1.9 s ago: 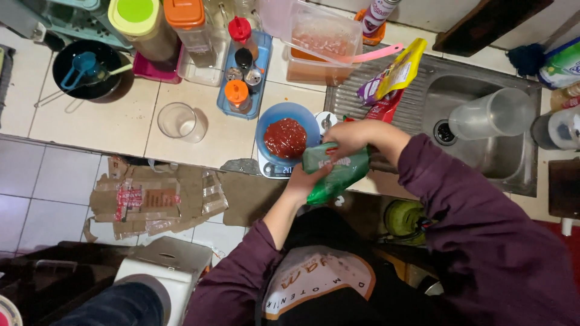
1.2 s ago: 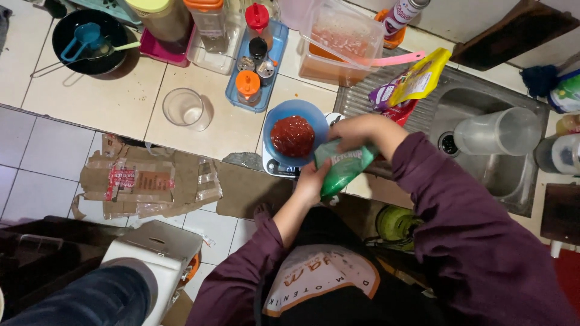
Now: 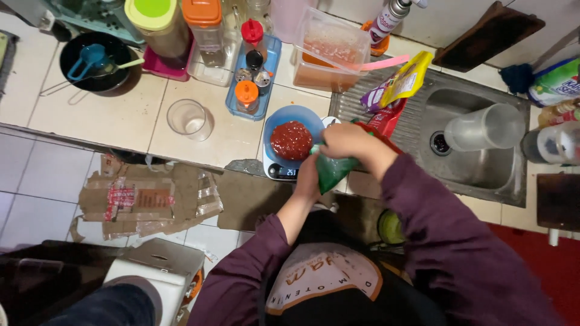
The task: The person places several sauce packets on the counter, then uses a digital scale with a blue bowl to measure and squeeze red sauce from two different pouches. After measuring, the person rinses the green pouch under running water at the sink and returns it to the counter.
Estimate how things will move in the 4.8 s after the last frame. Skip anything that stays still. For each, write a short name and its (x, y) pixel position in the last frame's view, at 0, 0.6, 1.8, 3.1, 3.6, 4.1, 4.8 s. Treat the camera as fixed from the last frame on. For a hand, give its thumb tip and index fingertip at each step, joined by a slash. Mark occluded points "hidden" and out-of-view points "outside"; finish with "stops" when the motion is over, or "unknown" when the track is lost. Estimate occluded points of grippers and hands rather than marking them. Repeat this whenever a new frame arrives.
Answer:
green ketchup pouch: (333, 168) (385, 212) (484, 145) (495, 152) (497, 152) (494, 145) (471, 156)
clear plastic pitcher: (484, 128) (484, 128) (483, 123) (443, 64) stops
blue and red tap handle: hidden hidden (531, 106) outside outside stops
left hand: (323, 146)/(330, 151) (381, 200)/(378, 193) (470, 144)/(473, 139) (480, 148)/(482, 145) (482, 149)/(483, 148) (479, 142)/(482, 139) (478, 146)/(473, 144)
right hand: (320, 151)/(330, 146) (403, 206)/(399, 201) (484, 143)/(487, 144) (576, 93)/outside outside (513, 106)/(509, 107) (476, 154)/(471, 154)

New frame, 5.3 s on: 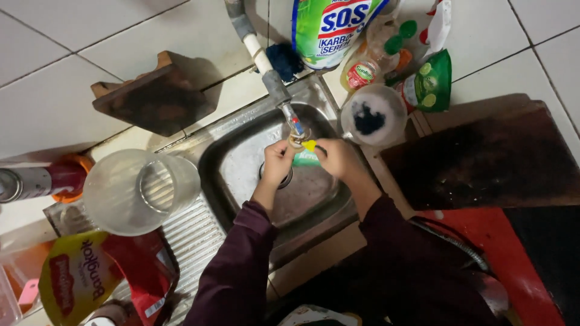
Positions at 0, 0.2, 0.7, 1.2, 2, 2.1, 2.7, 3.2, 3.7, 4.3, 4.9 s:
green ketchup pouch: (305, 157) (303, 148) (303, 144) (309, 122) (282, 147) (281, 148) (282, 140) (280, 137) (279, 139) (280, 140) (273, 139)
left hand: (298, 144)/(301, 145) (299, 141)/(300, 145) (289, 147)/(285, 151) (307, 145)/(300, 140) (258, 164)/(259, 174) (261, 166)/(258, 172) (258, 161)/(258, 164) (256, 164)/(257, 166) (256, 162)/(257, 166) (255, 166)/(257, 169) (264, 161)/(261, 162)
right hand: (314, 152)/(313, 147) (319, 143)/(316, 138) (313, 137)/(315, 138) (317, 122)/(319, 109) (310, 150)/(313, 148) (301, 157)/(309, 150) (272, 157)/(269, 145) (256, 162)/(248, 157) (254, 153)/(244, 143) (248, 144)/(247, 128) (253, 144)/(245, 133)

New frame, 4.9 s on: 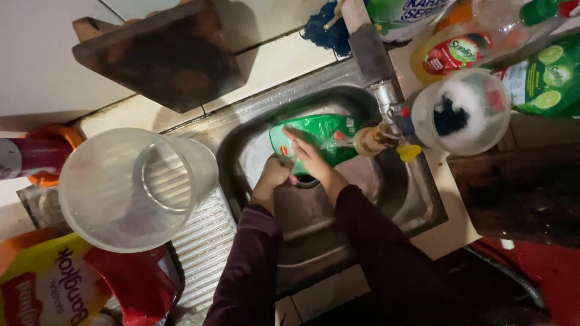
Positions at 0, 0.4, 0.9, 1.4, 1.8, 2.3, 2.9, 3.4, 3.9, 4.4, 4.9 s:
green ketchup pouch: (314, 140) (318, 144) (319, 144) (319, 145) (316, 147) (346, 165) (353, 164) (318, 157) (317, 150) (310, 144) (310, 144)
left hand: (299, 166)/(294, 165) (288, 160)/(289, 169) (291, 161)/(290, 170) (293, 162)/(292, 172) (293, 160)/(289, 164) (319, 166)/(318, 174) (323, 156)/(318, 160) (286, 148)/(287, 152) (280, 150)/(275, 154) (274, 148)/(270, 151) (272, 148)/(273, 151)
right hand: (291, 145)/(282, 130) (286, 152)/(277, 139) (299, 142)/(289, 128) (310, 136)/(303, 118) (303, 141)/(300, 117) (366, 167)/(349, 162) (372, 158)/(374, 159) (321, 172)/(321, 182) (306, 170)/(310, 154) (288, 154)/(278, 137) (298, 143)/(290, 129)

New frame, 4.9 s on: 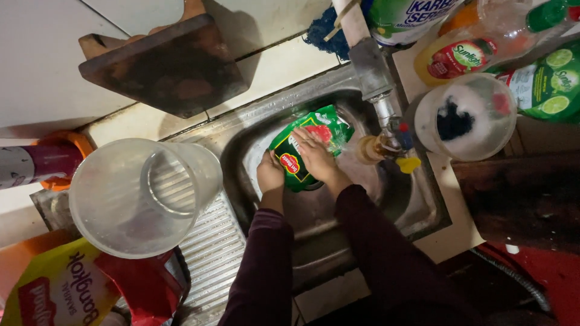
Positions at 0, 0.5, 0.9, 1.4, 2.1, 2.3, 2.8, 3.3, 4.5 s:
green ketchup pouch: (310, 148) (311, 147) (305, 144) (312, 166) (312, 221) (311, 236) (253, 237) (310, 225) outside
left hand: (273, 152)/(273, 154) (272, 148)/(276, 156) (280, 147)/(278, 149) (300, 179)/(300, 176) (319, 267)/(314, 242) (326, 289)/(320, 254) (364, 147)/(359, 145) (281, 227)/(278, 216) outside
right hand: (298, 148)/(290, 133) (305, 144)/(301, 122) (352, 129)/(335, 123) (358, 122)/(348, 119) (306, 260)/(288, 241) (333, 275)/(309, 234) (310, 243)/(307, 235) (320, 241)/(314, 229) outside

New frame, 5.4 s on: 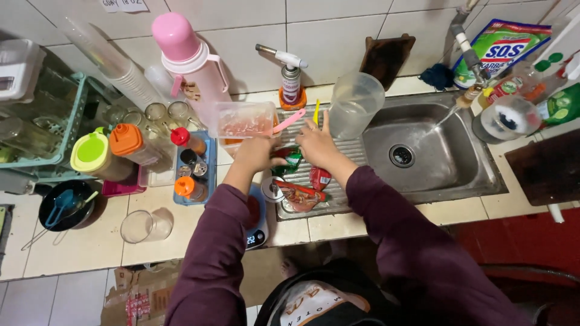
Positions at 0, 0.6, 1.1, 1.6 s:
left hand: (282, 163)/(279, 147) (302, 133)/(292, 139) (381, 198)/(375, 183) (285, 258)/(288, 253)
right hand: (301, 148)/(299, 143) (314, 138)/(312, 138) (391, 187)/(390, 171) (308, 255)/(285, 242)

